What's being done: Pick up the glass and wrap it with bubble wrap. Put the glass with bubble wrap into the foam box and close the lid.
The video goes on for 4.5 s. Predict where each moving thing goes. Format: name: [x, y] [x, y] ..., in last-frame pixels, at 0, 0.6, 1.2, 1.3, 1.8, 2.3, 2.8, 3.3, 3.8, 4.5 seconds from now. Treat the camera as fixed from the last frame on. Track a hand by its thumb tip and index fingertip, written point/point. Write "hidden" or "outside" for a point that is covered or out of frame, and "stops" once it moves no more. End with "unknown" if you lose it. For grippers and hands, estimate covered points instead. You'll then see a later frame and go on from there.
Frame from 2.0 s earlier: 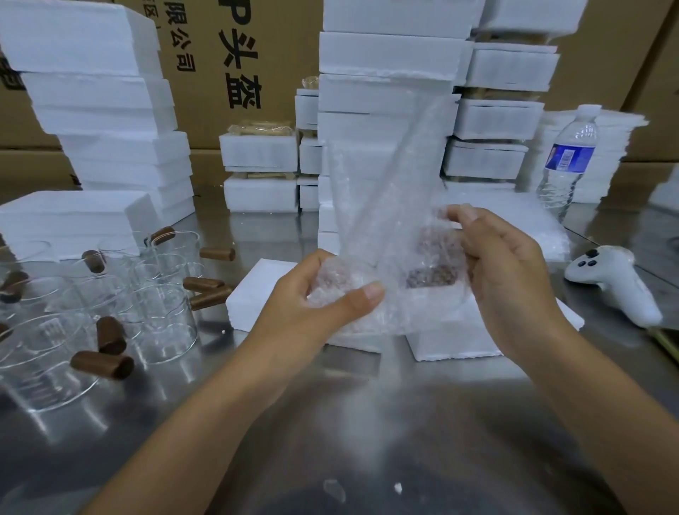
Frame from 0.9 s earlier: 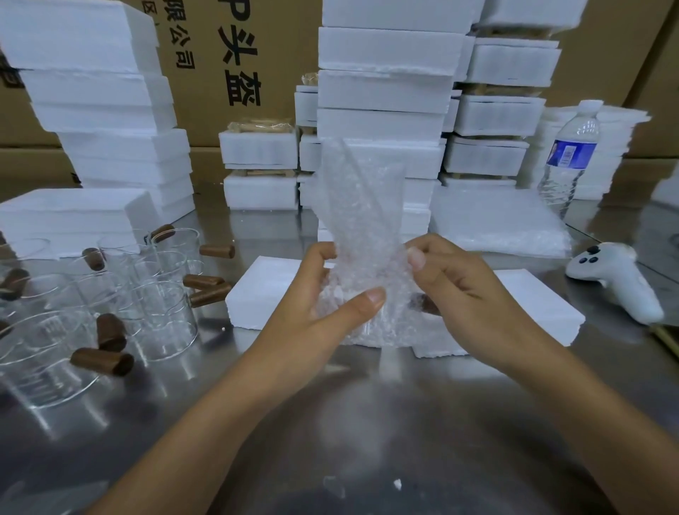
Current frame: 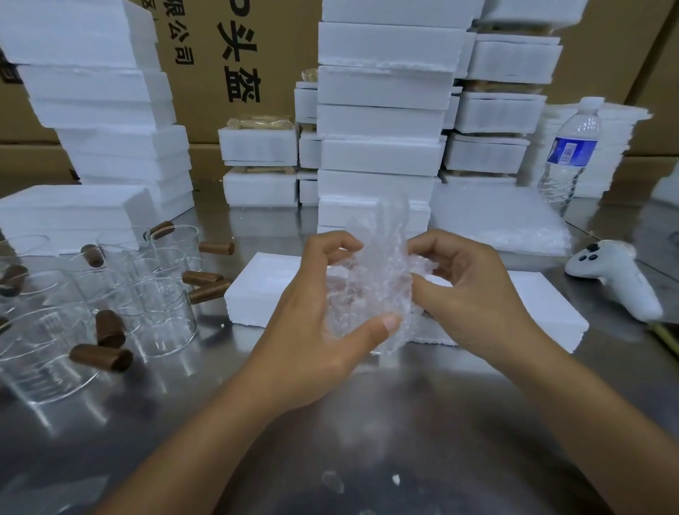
glass cup with wooden handle: [364, 297] [343, 285] [351, 302] [356, 303] [438, 252] [453, 280] [449, 290] [443, 289] [443, 289] hidden
bubble wrap sheet: [371, 279] [354, 269] [361, 289] [362, 292] [445, 245] [458, 274] [453, 283] [449, 284] [449, 284] hidden
white foam box lid: [271, 289] [271, 289] [271, 289] [271, 289] [271, 289] [271, 289] [271, 289] [303, 297] [329, 167] [409, 236]
left hand: [404, 318]/[373, 249] [369, 280]/[356, 262] [389, 312]/[380, 281] [390, 316]/[378, 297] [412, 319]/[371, 227] [453, 391]/[451, 301] [401, 320]/[401, 279] [331, 321]/[369, 292] [318, 231]/[326, 202] [358, 288]/[352, 246]
right hand: [385, 273]/[384, 261] [423, 230]/[409, 234] [423, 241]/[408, 244] [422, 241]/[408, 246] [508, 218]/[493, 217] [480, 246]/[472, 258] [481, 274]/[474, 283] [536, 273]/[528, 280] [507, 277]/[503, 281] [491, 204]/[451, 215]

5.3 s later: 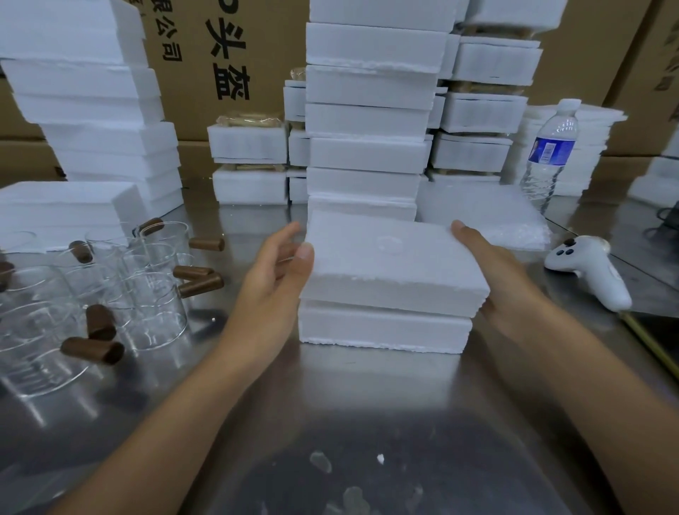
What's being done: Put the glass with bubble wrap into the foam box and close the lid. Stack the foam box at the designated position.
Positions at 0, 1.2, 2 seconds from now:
white foam box base: [384, 327] [384, 327] [355, 310]
white foam box lid: [390, 265] [388, 272] [355, 259]
left hand: [306, 249]/[308, 217] [340, 287]/[312, 234] [316, 277]/[285, 227]
right hand: [447, 226]/[430, 244] [446, 255]/[442, 273] [393, 255]/[391, 230]

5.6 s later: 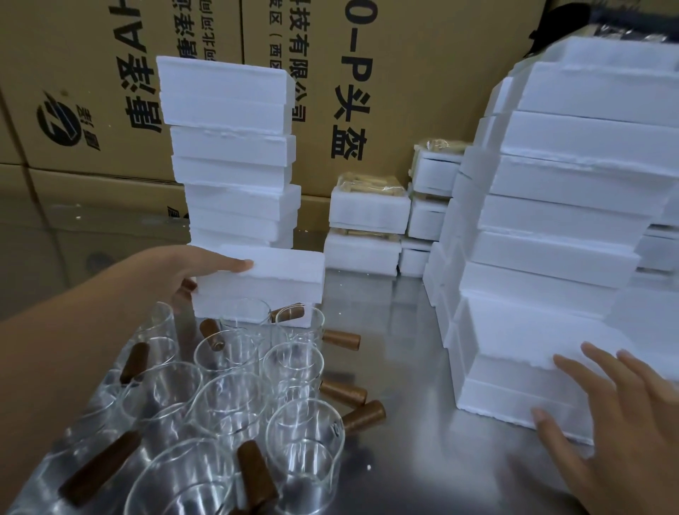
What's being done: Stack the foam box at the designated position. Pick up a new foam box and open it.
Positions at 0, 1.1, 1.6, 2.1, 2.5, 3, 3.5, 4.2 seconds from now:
white foam box lid: [260, 274] [292, 231] [497, 250] outside outside outside outside [617, 490]
white foam box base: [258, 308] [289, 270] [654, 448] hidden hidden hidden hidden hidden
left hand: [251, 269]/[216, 286] [268, 217]/[244, 228] [422, 260]/[383, 264] [656, 501]/[534, 457] [619, 448]/[537, 453] [643, 468]/[536, 413] [517, 447]/[513, 412] [474, 448]/[465, 412]
right hand: [543, 396]/[562, 357] [549, 396]/[566, 353] [580, 421]/[606, 361] outside outside outside outside [611, 496]/[584, 455]

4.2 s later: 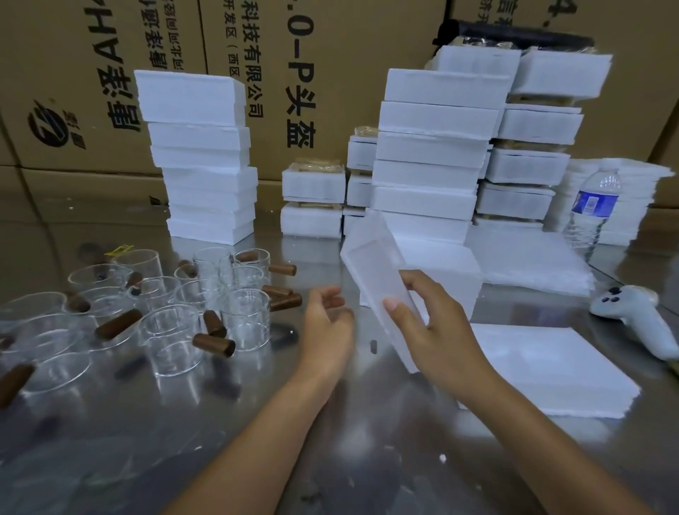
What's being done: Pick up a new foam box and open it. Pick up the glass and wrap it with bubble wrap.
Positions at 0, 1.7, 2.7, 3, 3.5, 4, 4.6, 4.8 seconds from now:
white foam box lid: [384, 287] [384, 349] stops
glass cup with wooden handle: [247, 319] [286, 252] [349, 265] [344, 269] [350, 269] [344, 262] [315, 253] [306, 254]
bubble wrap sheet: hidden hidden hidden hidden [531, 257] [510, 235] [452, 253] [399, 282]
left hand: [346, 305]/[343, 287] [350, 279]/[360, 281] [332, 231]/[367, 241] [327, 233]/[364, 243] [335, 232]/[376, 243] [327, 229]/[372, 240] [287, 231]/[337, 232] [277, 229]/[322, 230]
right hand: [386, 294]/[379, 280] [310, 251]/[310, 250] [496, 234]/[493, 231] [506, 261]/[504, 247] [485, 264]/[492, 262] [531, 208]/[525, 217] [378, 264]/[395, 273] [340, 314]/[353, 322]

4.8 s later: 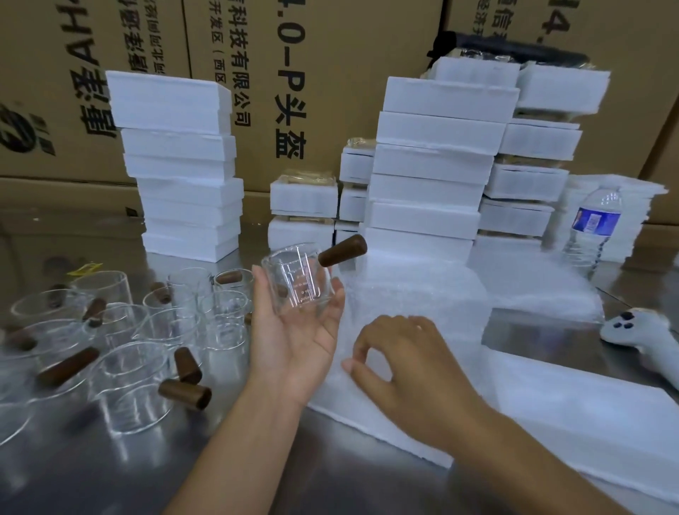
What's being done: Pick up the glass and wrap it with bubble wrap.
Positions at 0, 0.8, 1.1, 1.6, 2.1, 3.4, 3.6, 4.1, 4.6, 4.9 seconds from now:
glass cup with wooden handle: [297, 278] [375, 298] [393, 306] [460, 250] [486, 242] [419, 299] [407, 296] [408, 283] [408, 288] [390, 304]
bubble wrap sheet: [408, 319] [397, 351] [397, 351] [397, 351] [407, 343] [438, 313] [496, 329] [474, 318] [514, 338] [490, 344]
left hand: [264, 254]/[316, 253] [368, 273]/[383, 266] [422, 290]/[394, 266] [391, 331]/[380, 302] [384, 345]/[381, 338] [386, 288]/[395, 286] [414, 302]/[424, 298] [397, 272]/[318, 204] [401, 294]/[369, 262] [390, 290]/[385, 277]
right hand: [338, 354]/[352, 363] [420, 312]/[415, 282] [417, 322]/[415, 320] [476, 283]/[472, 278] [479, 278]/[474, 291] [440, 319]/[438, 316] [428, 338]/[446, 336] [416, 333]/[437, 349] [438, 342]/[461, 355] [411, 343]/[428, 358]

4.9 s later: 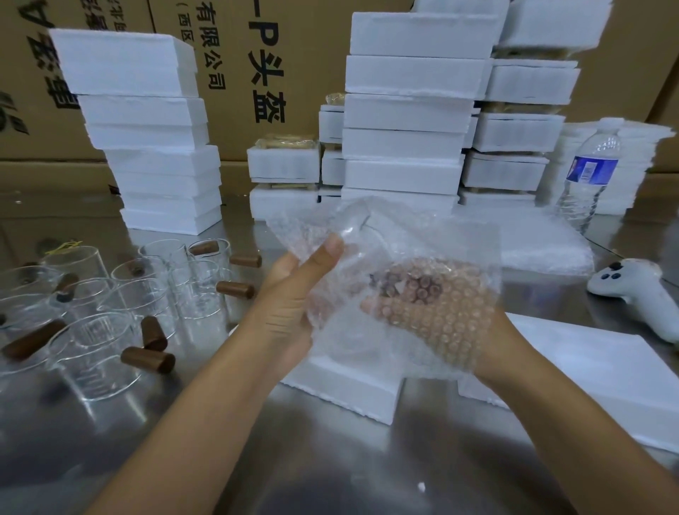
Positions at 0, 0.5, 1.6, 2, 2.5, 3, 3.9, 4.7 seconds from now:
glass cup with wooden handle: [345, 260] [285, 264] [326, 259] [325, 262] [348, 274] [369, 290] [368, 297] [361, 295]
bubble wrap sheet: [393, 281] [323, 250] [375, 212] [364, 211] [376, 232] [376, 251] [361, 278] [348, 295]
left hand: [340, 244]/[348, 235] [269, 224]/[308, 216] [323, 229]/[319, 206] [329, 242]/[316, 218] [388, 301]/[356, 239] [407, 319]/[380, 261] [412, 329]/[382, 263] [408, 324]/[356, 238]
right hand: [369, 299]/[380, 312] [368, 311]/[372, 290] [420, 245]/[434, 203] [399, 249]/[383, 261] [406, 244]/[396, 267] [397, 252]/[381, 261] [381, 267]/[391, 268] [375, 283]/[360, 277]

